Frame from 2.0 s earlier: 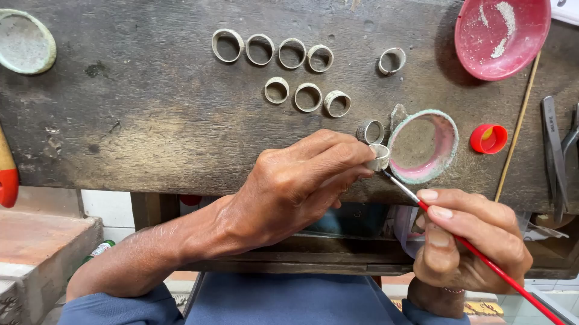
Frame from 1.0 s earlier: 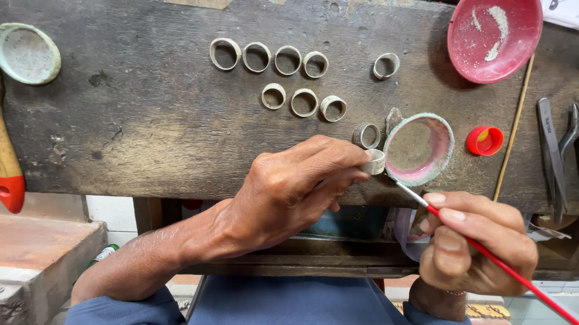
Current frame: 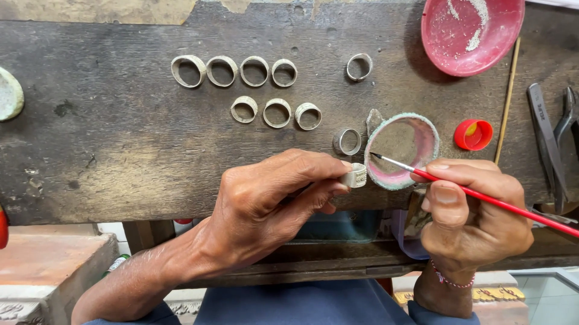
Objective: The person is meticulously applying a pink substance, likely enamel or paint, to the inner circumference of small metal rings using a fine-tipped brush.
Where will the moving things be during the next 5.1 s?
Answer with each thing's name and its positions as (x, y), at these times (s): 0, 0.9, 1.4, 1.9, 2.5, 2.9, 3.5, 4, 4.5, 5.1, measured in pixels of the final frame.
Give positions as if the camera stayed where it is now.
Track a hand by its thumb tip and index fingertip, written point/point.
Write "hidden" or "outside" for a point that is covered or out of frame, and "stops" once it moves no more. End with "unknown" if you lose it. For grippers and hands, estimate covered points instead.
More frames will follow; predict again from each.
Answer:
patterned silver ring: (356, 175) (354, 181) (354, 183) (355, 182) (355, 183) (356, 182) (368, 201) (377, 210) (368, 201) (359, 188)
thin red paintbrush: (476, 194) (476, 224) (472, 231) (471, 229) (471, 233) (472, 230) (441, 228) (420, 226) (410, 223) (467, 215)
left hand: (335, 187)/(343, 177) (334, 194)/(344, 179) (338, 197)/(346, 182) (339, 196)/(344, 181) (338, 197)/(345, 181) (338, 197)/(345, 181) (345, 214)/(353, 202) (350, 222)/(363, 203) (351, 212)/(356, 193) (339, 193)/(343, 183)
right hand: (446, 179)/(443, 173) (471, 219)/(465, 206) (454, 223)/(451, 210) (454, 220)/(452, 208) (454, 224)/(453, 210) (454, 220)/(453, 208) (422, 206)/(435, 192) (387, 219)/(407, 199) (383, 208)/(398, 194) (452, 191)/(432, 166)

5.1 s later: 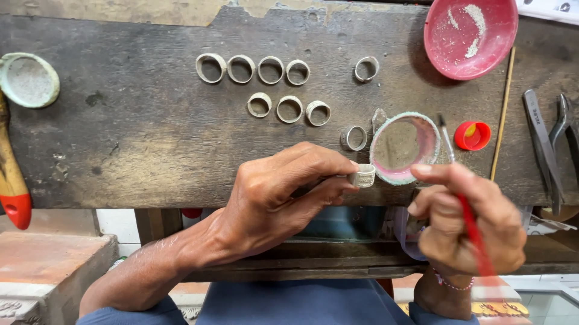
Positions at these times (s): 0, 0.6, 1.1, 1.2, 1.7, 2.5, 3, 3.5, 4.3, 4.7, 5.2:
patterned silver ring: (365, 175) (364, 162) (364, 163) (365, 163) (364, 163) (356, 168) (356, 167) (353, 166) stops
thin red paintbrush: (466, 209) (482, 196) (475, 191) (474, 192) (473, 191) (468, 239) (465, 239) (465, 237) (463, 241) stops
right hand: (452, 186)/(433, 163) (460, 179)/(460, 169) (444, 170)/(444, 165) (443, 171)/(445, 164) (441, 171)/(442, 163) (438, 219)/(442, 210) (430, 215)/(434, 209) (432, 214)/(439, 209) (427, 214)/(431, 208) (428, 216)/(430, 208) (435, 219)/(439, 211)

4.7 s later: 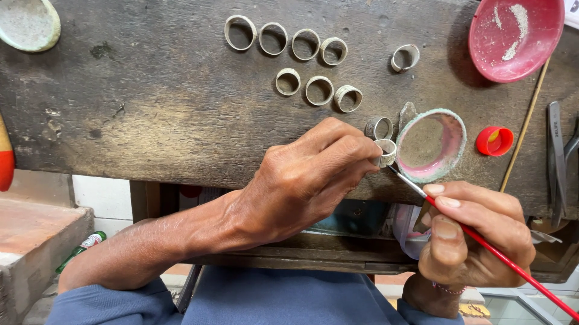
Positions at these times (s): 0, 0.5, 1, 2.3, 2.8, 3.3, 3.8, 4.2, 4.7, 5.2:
thin red paintbrush: (484, 244) (486, 245) (487, 233) (489, 235) (506, 207) (502, 205) (500, 200) (509, 196) (490, 219) (489, 218)
right hand: (450, 216)/(451, 208) (460, 220)/(462, 211) (462, 216)/(463, 206) (471, 226)/(470, 208) (475, 177)/(475, 176) (464, 178)/(468, 168) (466, 174)/(468, 167) (498, 190)/(490, 184) (467, 208)/(469, 200) (465, 206)/(468, 197)

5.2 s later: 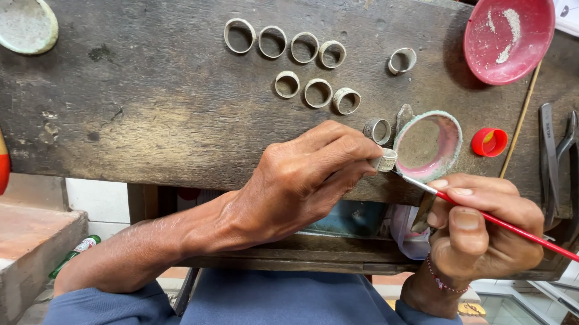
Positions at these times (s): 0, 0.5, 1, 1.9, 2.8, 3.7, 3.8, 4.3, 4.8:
thin red paintbrush: (487, 217) (485, 218) (483, 217) (483, 216) (497, 202) (498, 198) (499, 200) (486, 220) (486, 221)
right hand: (463, 206)/(466, 197) (462, 205)/(463, 198) (463, 206)/(463, 198) (461, 202)/(463, 196) (464, 174)/(467, 170) (474, 183)/(475, 178) (475, 189)/(477, 182) (466, 209)/(470, 201) (459, 206)/(459, 199)

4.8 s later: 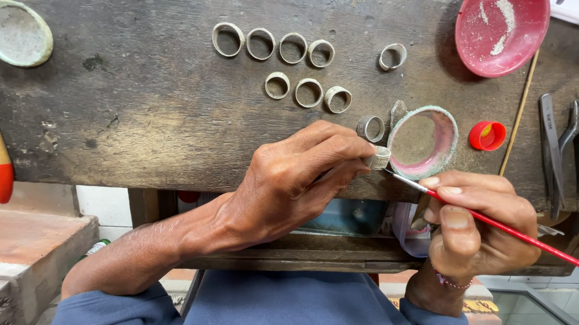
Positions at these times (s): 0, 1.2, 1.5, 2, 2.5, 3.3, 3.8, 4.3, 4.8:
right hand: (453, 202)/(454, 196) (453, 203)/(454, 196) (457, 203)/(456, 195) (455, 201)/(449, 195) (458, 203)/(452, 195) (455, 200)/(449, 196) (462, 208)/(456, 196) stops

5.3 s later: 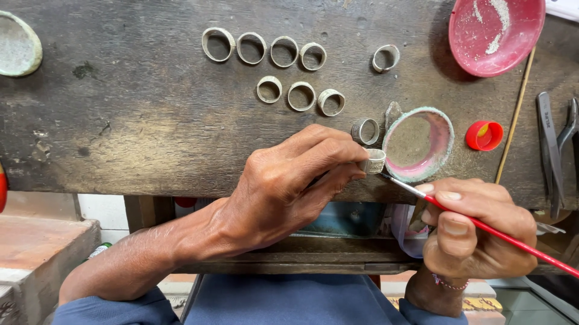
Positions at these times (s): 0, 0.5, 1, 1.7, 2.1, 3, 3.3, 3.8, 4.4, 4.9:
thin red paintbrush: (480, 226) (481, 225) (480, 225) (479, 226) (478, 227) (493, 205) (488, 204) (484, 202) (482, 219) (478, 230)
right hand: (455, 210)/(457, 198) (456, 209)/(454, 198) (454, 210)/(449, 197) (454, 209)/(449, 196) (455, 215)/(452, 199) (467, 186)/(469, 180) (456, 181)/(454, 177) (450, 178)/(445, 173) (466, 207)/(468, 199) (450, 209)/(448, 206)

